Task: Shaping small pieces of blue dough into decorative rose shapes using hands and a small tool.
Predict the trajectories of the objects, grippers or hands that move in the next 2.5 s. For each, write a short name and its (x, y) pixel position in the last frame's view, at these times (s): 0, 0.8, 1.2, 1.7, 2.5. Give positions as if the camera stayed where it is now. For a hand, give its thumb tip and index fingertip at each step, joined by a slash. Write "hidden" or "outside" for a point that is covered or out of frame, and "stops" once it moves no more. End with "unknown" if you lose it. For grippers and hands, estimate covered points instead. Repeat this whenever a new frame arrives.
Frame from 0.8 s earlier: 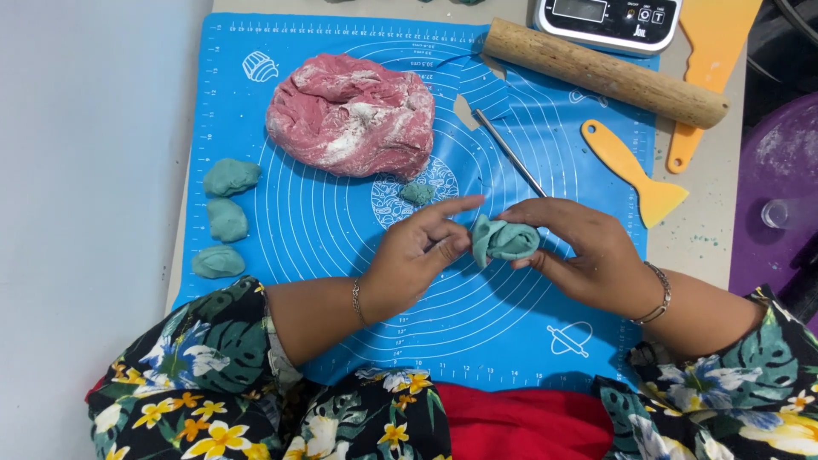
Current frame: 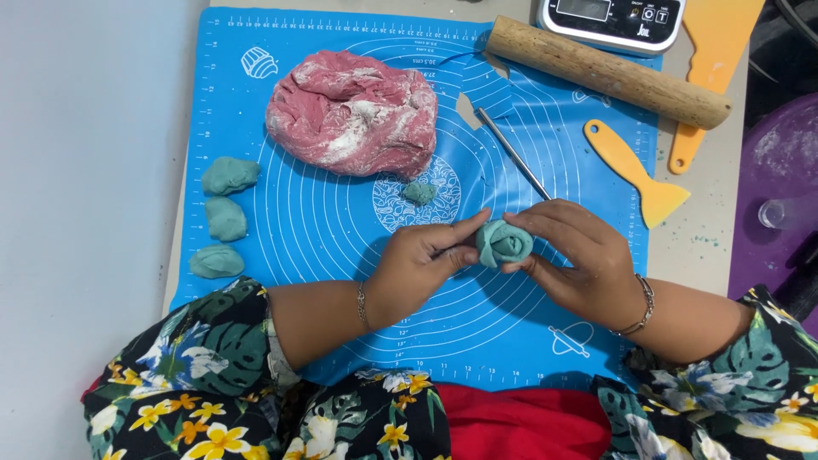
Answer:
blue dough rose: (505, 244) (504, 229) (501, 230) (498, 233) (485, 244)
left hand: (476, 253)/(488, 215) (444, 219)/(468, 196) (438, 209)/(463, 195) (467, 236)/(478, 203) (466, 246)/(478, 188)
right hand: (512, 249)/(509, 219) (513, 240)/(513, 205) (509, 245)/(507, 211) (507, 246)/(504, 212) (494, 272)/(502, 242)

